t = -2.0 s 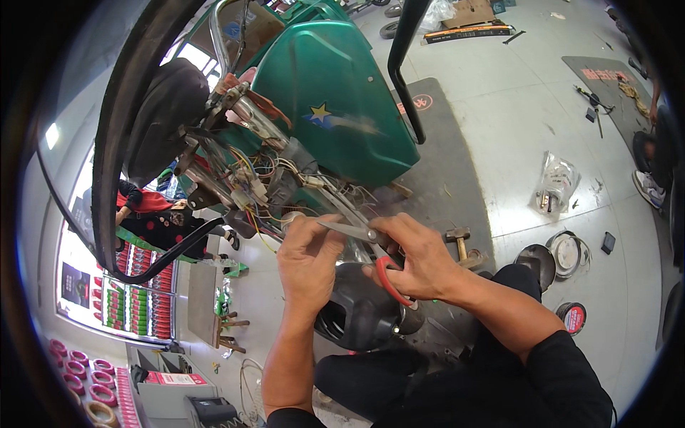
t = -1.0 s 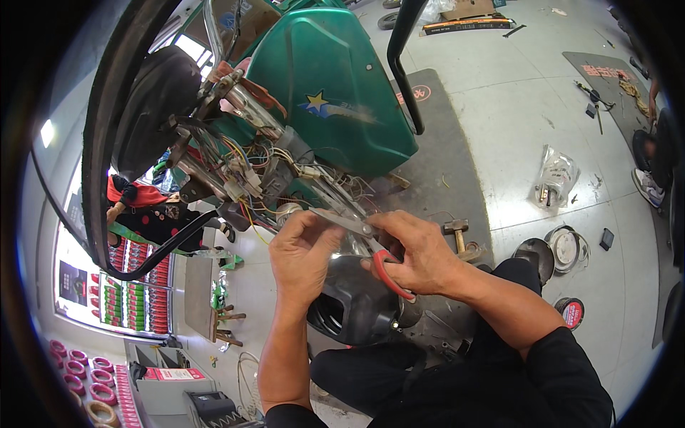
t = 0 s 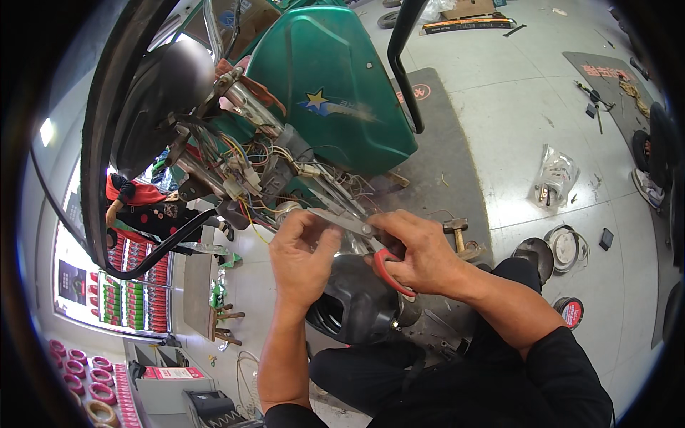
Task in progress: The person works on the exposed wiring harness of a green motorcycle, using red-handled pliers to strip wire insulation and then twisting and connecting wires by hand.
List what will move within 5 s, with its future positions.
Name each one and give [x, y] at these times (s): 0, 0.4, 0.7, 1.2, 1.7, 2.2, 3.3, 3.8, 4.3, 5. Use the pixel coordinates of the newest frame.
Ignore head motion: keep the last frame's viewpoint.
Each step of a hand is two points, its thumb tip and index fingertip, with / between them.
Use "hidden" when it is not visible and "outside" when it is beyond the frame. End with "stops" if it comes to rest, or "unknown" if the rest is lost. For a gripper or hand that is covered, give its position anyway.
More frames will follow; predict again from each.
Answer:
red-handled scissors: [370, 235] [370, 238] [370, 238] [370, 240] [380, 249] [395, 206] [367, 235] [366, 236] [371, 244] [392, 205]
thin dark wire: hidden hidden hidden hidden [338, 226] [328, 223] hidden hidden [336, 220] [324, 222]
left hand: [337, 229]/[329, 222] [332, 233]/[328, 228] [334, 235]/[331, 230] [330, 238]/[330, 238] [354, 229]/[339, 223] [335, 225]/[322, 225] [328, 222]/[327, 218] [329, 224]/[326, 222] [346, 221]/[328, 224] [316, 230]/[316, 223]
right hand: [371, 261]/[372, 224] [374, 259]/[370, 227] [382, 255]/[367, 226] [384, 254]/[365, 227] [369, 271]/[364, 241] [381, 232]/[378, 216] [364, 264]/[369, 223] [363, 264]/[367, 225] [358, 269]/[362, 245] [373, 234]/[374, 209]

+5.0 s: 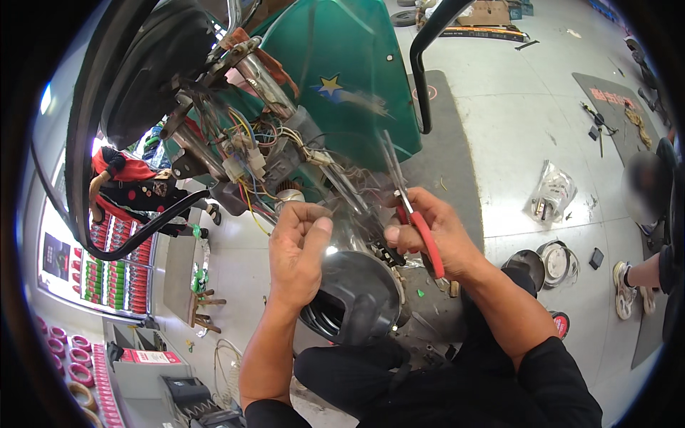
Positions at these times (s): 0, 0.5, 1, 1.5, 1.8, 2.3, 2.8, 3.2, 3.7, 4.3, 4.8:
red-handled scissors: [407, 204] [374, 235] [374, 236] [374, 247] [392, 214] [391, 230] [371, 242] [373, 240] [372, 240] [376, 245] [413, 195]
left hand: [323, 223]/[322, 216] [329, 214]/[331, 212] [331, 219]/[329, 219] [344, 223]/[328, 225] [336, 224]/[321, 226] [312, 214]/[320, 216] [327, 217]/[322, 210] [334, 221]/[330, 214] [334, 223]/[330, 219] [343, 225]/[326, 226] [329, 223]/[323, 212]
right hand: [385, 233]/[385, 207] [369, 266]/[375, 225] [371, 264]/[375, 225] [362, 277]/[363, 247] [381, 239]/[384, 219] [377, 258]/[383, 224] [368, 272]/[376, 231] [369, 270]/[377, 229] [370, 268]/[376, 229] [373, 261]/[371, 236] [393, 223]/[393, 200]

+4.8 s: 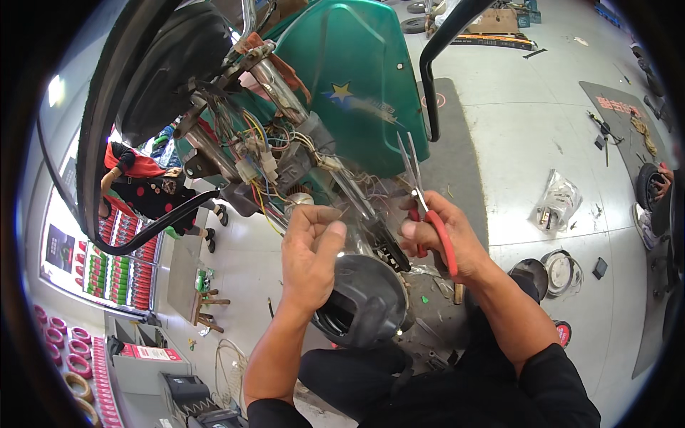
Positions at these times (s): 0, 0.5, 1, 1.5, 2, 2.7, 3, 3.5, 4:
red-handled scissors: [421, 201] [392, 243] [379, 246] [379, 247] [382, 254] [438, 199] [477, 236] [487, 260] hidden
thin dark wire: [345, 217] [352, 218] [353, 222] [354, 227] [355, 231] hidden hidden hidden [355, 233]
left hand: [339, 226]/[333, 215] [344, 225]/[338, 219] [348, 231]/[342, 224] [356, 235]/[344, 229] [359, 237]/[338, 238] [307, 227]/[314, 231] [306, 234]/[308, 232] [336, 242]/[330, 239] [348, 240]/[343, 239]
right hand: [401, 228]/[401, 206] [380, 275]/[386, 231] [376, 276]/[385, 233] [377, 278]/[383, 237] [376, 280]/[373, 253] [433, 222]/[448, 199] [478, 241]/[483, 231] [486, 262]/[487, 258] [453, 230]/[449, 220]

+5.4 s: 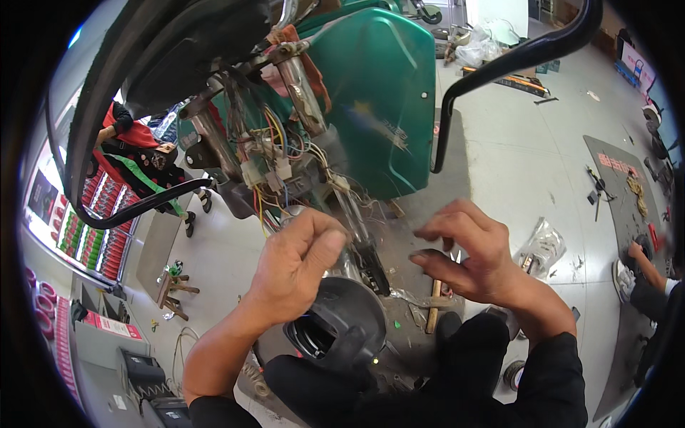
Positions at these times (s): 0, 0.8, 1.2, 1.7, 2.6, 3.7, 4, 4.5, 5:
thin dark wire: [349, 234] [360, 264] [340, 246] [318, 226] [336, 287] [315, 287] [316, 285] [319, 269] [322, 249]
yellow harness wire: [261, 212] [261, 212] [261, 212] [261, 212] [261, 212] [261, 212] [261, 212] [261, 212] [265, 198]
left hand: [340, 242]/[339, 245] [358, 277]/[350, 273] [291, 244]/[295, 241] [307, 231]/[310, 229] [327, 294]/[319, 283] [303, 289]/[293, 283] [303, 286]/[296, 276] [323, 279]/[308, 263] [270, 202]/[250, 182]
right hand: [422, 259]/[427, 236] [383, 281]/[385, 270] [428, 337]/[428, 337] [437, 227]/[431, 217] [346, 298]/[351, 287] [333, 279]/[341, 278] [329, 296]/[325, 267] [324, 267]/[323, 259] [346, 249]/[342, 246]

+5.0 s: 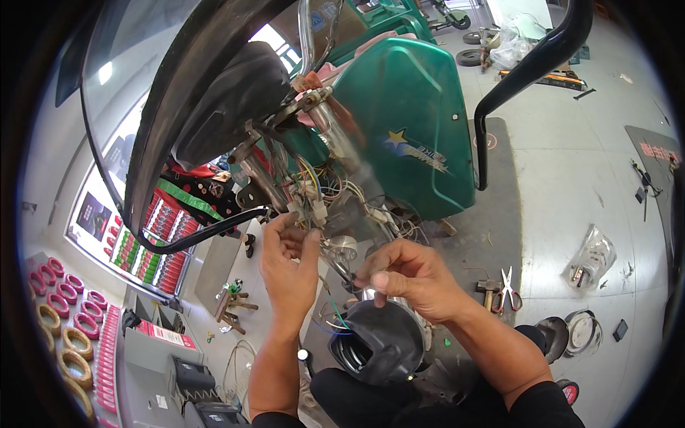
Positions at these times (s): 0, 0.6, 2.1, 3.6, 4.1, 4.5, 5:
thin dark wire: [355, 277] [367, 256] [384, 229] [413, 203] stops
yellow harness wire: [310, 230] [297, 242] hidden [302, 223] [305, 231] [303, 234] hidden
left hand: [315, 234]/[296, 218] [274, 224]/[281, 228] [301, 235]/[308, 236] [294, 186]/[291, 180] [299, 206]/[298, 197] [287, 212]/[293, 204] [296, 234]/[299, 230]
right hand: [375, 278]/[374, 274] [387, 251]/[386, 250] [416, 250]/[405, 249] [491, 217]/[473, 212] [486, 217]/[468, 212] [480, 220]/[464, 217] [476, 237]/[461, 231]

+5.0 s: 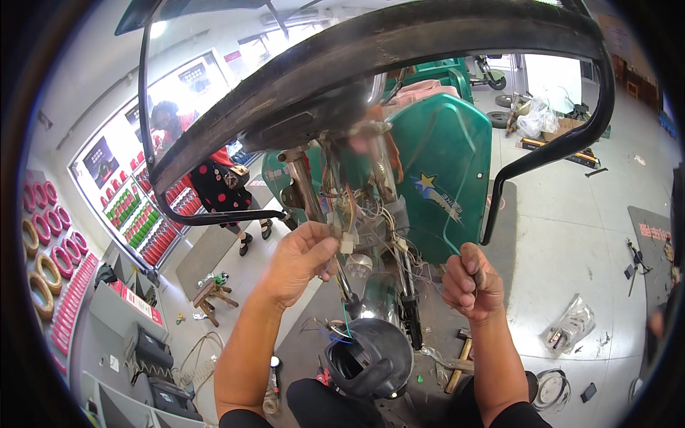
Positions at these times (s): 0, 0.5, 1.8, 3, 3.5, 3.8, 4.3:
thin dark wire: [437, 238] [437, 242] [380, 303] [379, 303] [368, 308] stops
left hand: [333, 241]/[333, 239] [343, 252]/[342, 235] [313, 245]/[312, 228] [319, 248]/[318, 237] [323, 247]/[320, 233] [318, 234]/[314, 223] [356, 218]/[348, 216]
right hand: [485, 273]/[473, 268] [485, 278]/[468, 268] [387, 316]/[388, 313] [389, 305]/[386, 309] [375, 314]/[375, 320] [375, 314]/[372, 319] [370, 316]/[369, 321]

